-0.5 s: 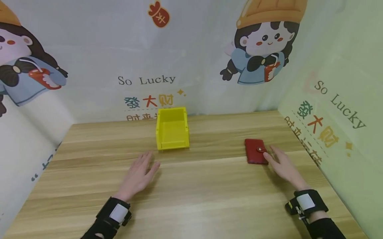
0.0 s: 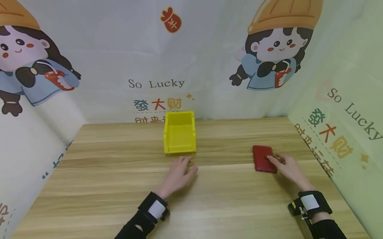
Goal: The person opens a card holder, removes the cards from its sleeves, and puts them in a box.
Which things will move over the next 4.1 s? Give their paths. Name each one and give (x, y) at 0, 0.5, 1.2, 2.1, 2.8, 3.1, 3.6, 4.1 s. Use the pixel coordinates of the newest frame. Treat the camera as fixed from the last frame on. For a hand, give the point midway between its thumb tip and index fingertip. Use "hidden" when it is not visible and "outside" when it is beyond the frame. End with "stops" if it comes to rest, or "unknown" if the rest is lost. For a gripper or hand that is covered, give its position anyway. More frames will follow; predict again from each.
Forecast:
red card holder: (264, 159) (264, 159) (264, 159) (259, 164) (235, 172) (223, 176) (205, 183) (202, 184)
left hand: (191, 159) (221, 160) (241, 158) (242, 159) (220, 164) (208, 167) (192, 173) (188, 175)
right hand: (263, 153) (262, 156) (261, 155) (256, 161) (234, 167) (223, 172) (208, 181) (203, 181)

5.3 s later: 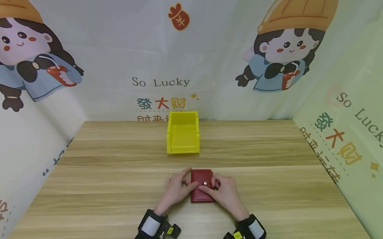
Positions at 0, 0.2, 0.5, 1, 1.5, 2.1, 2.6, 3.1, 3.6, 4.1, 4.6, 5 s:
right hand: (202, 183) (202, 183) (202, 181) (200, 182) (203, 179) (215, 176) (213, 178) (206, 177) (205, 175) (204, 174) (198, 178) (201, 177)

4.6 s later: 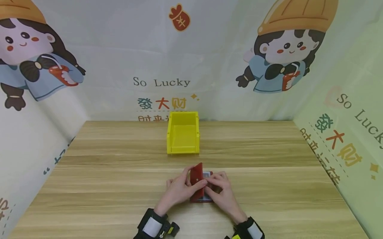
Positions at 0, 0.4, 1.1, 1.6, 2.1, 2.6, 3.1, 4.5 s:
red card holder: (201, 185) (198, 186) (194, 185) stops
black VIP card: (206, 185) (206, 185) (206, 185) (206, 185) (206, 185) (206, 185) (201, 185) (193, 184)
left hand: (194, 169) (184, 168) (174, 176) (174, 174) (183, 179) (189, 178) (188, 178) (184, 179)
right hand: (198, 178) (201, 177) (212, 176) (211, 174) (205, 174) stops

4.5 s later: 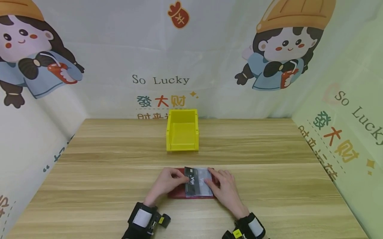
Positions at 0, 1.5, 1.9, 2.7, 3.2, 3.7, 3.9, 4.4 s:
black VIP card: (192, 181) (183, 141) (185, 133) (187, 134) (187, 136) stops
left hand: (183, 176) (175, 137) (175, 128) (182, 131) (182, 136) (184, 140) stops

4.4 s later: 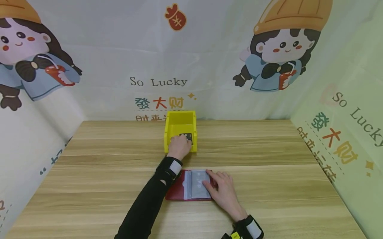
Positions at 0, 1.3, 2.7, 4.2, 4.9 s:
left hand: (183, 141) (188, 171) (189, 178) (188, 177) (183, 174)

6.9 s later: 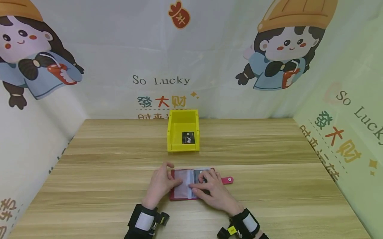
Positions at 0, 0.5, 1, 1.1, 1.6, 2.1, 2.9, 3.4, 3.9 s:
left hand: (174, 170) (179, 176) (190, 174) stops
right hand: (187, 183) (197, 172) (199, 170) stops

